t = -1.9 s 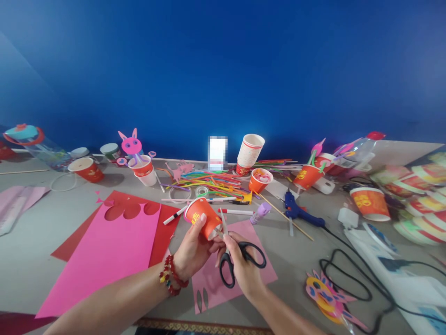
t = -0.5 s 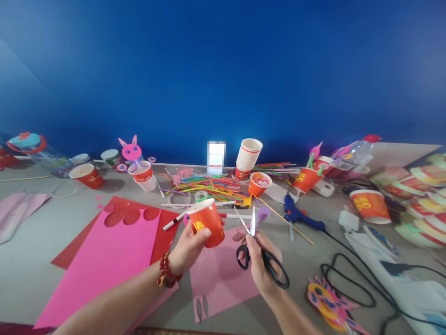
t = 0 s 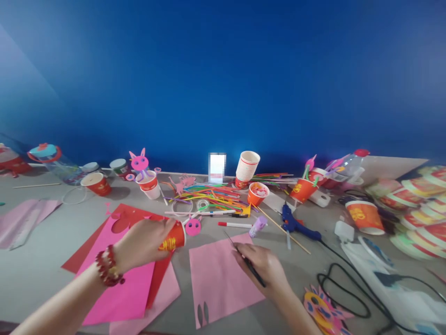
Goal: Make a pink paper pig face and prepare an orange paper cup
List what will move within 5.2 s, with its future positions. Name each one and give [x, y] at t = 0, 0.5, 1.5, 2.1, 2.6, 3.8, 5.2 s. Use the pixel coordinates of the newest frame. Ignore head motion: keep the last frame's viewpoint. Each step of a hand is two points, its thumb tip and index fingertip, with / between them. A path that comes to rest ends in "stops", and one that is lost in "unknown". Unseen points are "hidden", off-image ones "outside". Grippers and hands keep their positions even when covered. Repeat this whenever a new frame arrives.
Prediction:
orange paper cup: [171, 236] [203, 248] [210, 237] [188, 236] [193, 232] [189, 232] [185, 234]
black-handled scissors: [245, 260] [255, 273] [249, 267] [250, 265] [251, 266] [264, 263] [264, 263]
left hand: [178, 246]/[181, 219] [206, 267]/[209, 235] [214, 254]/[208, 223] [192, 250]/[186, 226] [195, 246]/[188, 217] [190, 241]/[185, 216] [206, 182]/[206, 178]
right hand: [240, 252]/[236, 255] [262, 266]/[250, 260] [255, 271]/[245, 258] [252, 270]/[246, 257] [252, 268]/[246, 257] [227, 261]/[219, 251] [228, 255]/[221, 253]

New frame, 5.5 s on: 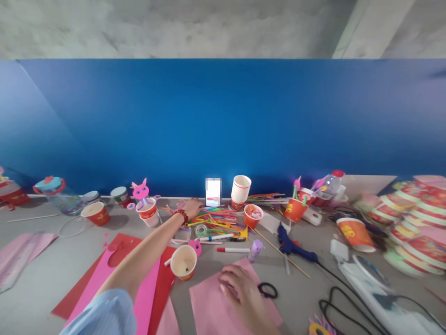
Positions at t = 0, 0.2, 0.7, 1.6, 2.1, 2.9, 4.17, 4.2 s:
pale blue straw: hidden hidden hidden [211, 199] [209, 195] [217, 272] [209, 281] [208, 281]
right hand: [228, 284]/[221, 284] [228, 285]/[221, 284] [228, 285]/[220, 283] [227, 286]/[220, 284] [227, 286]/[220, 284] [230, 286]/[225, 271] [225, 229]/[222, 224] [228, 232]/[224, 226]

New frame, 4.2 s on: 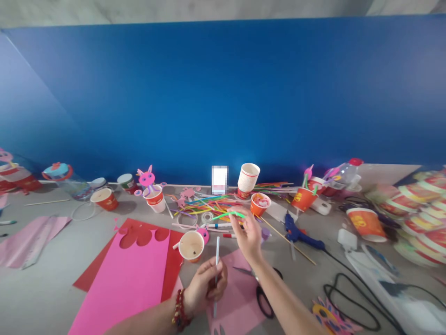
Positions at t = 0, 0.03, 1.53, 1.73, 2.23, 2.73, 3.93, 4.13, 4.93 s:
pale blue straw: [217, 265] [216, 265] [212, 256] [212, 256] [212, 256] [210, 253] [215, 259] [216, 257] [210, 257]
green bendy straw: [229, 215] [231, 217] [218, 280] [218, 279] [217, 280] [216, 277] [216, 287] [215, 283] [213, 270]
green bendy straw: hidden hidden hidden hidden [235, 209] [230, 257] [222, 284] [222, 282] [218, 264]
right hand: [233, 218]/[230, 213] [236, 220]/[233, 215] [232, 216]/[234, 213] [237, 214]/[232, 212] [240, 204]/[234, 203] [231, 225]/[225, 218] [221, 253]/[219, 246] [222, 251]/[225, 258] [227, 286]/[227, 285]

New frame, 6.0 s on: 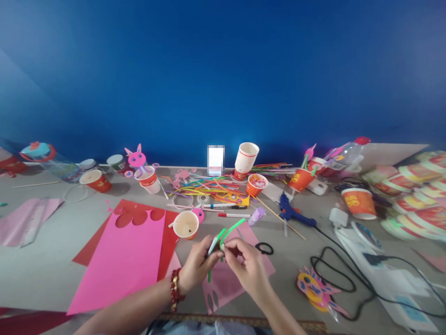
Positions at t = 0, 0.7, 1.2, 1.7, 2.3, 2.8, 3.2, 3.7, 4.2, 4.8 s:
pale blue straw: [212, 247] [220, 255] [219, 255] [209, 240] [216, 248] [215, 248] [210, 247] [204, 235] [201, 239] [162, 240]
green bendy straw: [215, 244] [219, 245] [220, 247] [213, 243] [217, 250] [213, 253] [210, 252] [209, 242] [206, 236] [158, 228]
green bendy straw: [227, 234] [231, 240] [228, 247] [231, 236] [227, 244] [224, 246] [222, 244] [216, 223] [211, 225] [240, 252]
left hand: [221, 250]/[220, 252] [216, 256]/[219, 255] [217, 257]/[220, 259] [222, 245]/[216, 256] [224, 259]/[220, 264] [219, 262]/[220, 264] [223, 259]/[218, 262] [217, 237]/[213, 244] [214, 236]/[215, 243] [189, 231]/[190, 231]
right hand: [226, 248]/[225, 255] [229, 255]/[227, 252] [227, 254]/[224, 255] [232, 254]/[229, 259] [232, 259]/[225, 260] [229, 256]/[230, 263] [233, 243]/[232, 252] [229, 268]/[234, 275] [215, 267]/[214, 271] [240, 277]/[245, 284]

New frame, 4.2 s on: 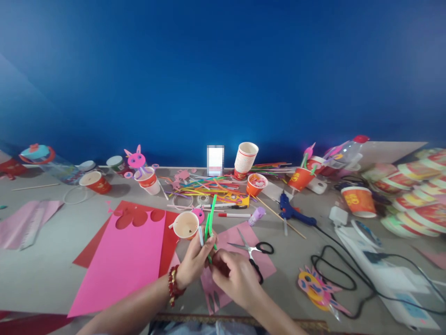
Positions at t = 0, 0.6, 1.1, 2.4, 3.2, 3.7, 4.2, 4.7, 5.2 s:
pale blue straw: [201, 239] [163, 240] [205, 253] [207, 245] [218, 255] [215, 255] [207, 246] [211, 248] [208, 263]
green bendy straw: [207, 236] [158, 228] [201, 239] [200, 233] [216, 243] [209, 243] [203, 232] [208, 233] [206, 244]
green bendy straw: [211, 225] [241, 252] [224, 241] [224, 242] [225, 237] [228, 236] [227, 235] [228, 236] [228, 256]
left hand: [214, 236]/[216, 243] [189, 231]/[190, 231] [223, 253]/[220, 265] [221, 244]/[218, 257] [216, 257]/[218, 261] [218, 255]/[217, 262] [220, 248]/[218, 258] [216, 255]/[216, 261] [214, 263]/[208, 271]
right hand: [216, 267]/[215, 271] [241, 277]/[246, 284] [229, 267]/[233, 274] [228, 257]/[226, 262] [231, 252]/[226, 252] [228, 253]/[228, 259] [230, 255]/[226, 258] [227, 253]/[225, 255] [236, 236]/[238, 245]

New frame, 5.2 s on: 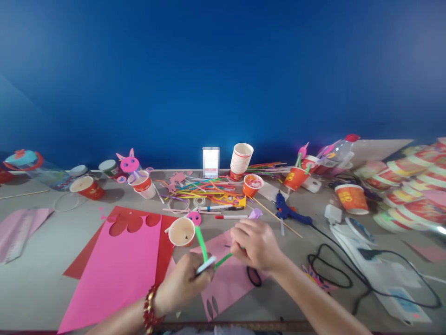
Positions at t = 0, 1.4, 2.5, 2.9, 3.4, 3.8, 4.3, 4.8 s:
pale blue straw: [205, 266] [204, 244] [201, 244] [193, 237] [222, 260] [205, 249] [202, 236] [201, 235]
green bendy straw: [203, 247] [198, 234] [195, 233] [185, 229] [217, 244] [229, 256] [218, 271] [218, 270]
green bendy straw: [224, 259] [225, 234] [221, 232] [215, 222] [225, 239] [230, 256] [226, 270] [226, 269]
left hand: [211, 266]/[205, 275] [218, 250]/[218, 253] [215, 245]/[214, 246] [207, 238]/[208, 242] [229, 269]/[232, 275] [219, 250]/[215, 262] [222, 240]/[219, 251] [220, 236]/[221, 248]
right hand: [232, 237]/[235, 246] [234, 248]/[228, 251] [227, 244]/[223, 249] [216, 283]/[208, 284] [218, 244]/[210, 246] [225, 239]/[218, 245] [216, 253]/[213, 264] [215, 252]/[214, 266]

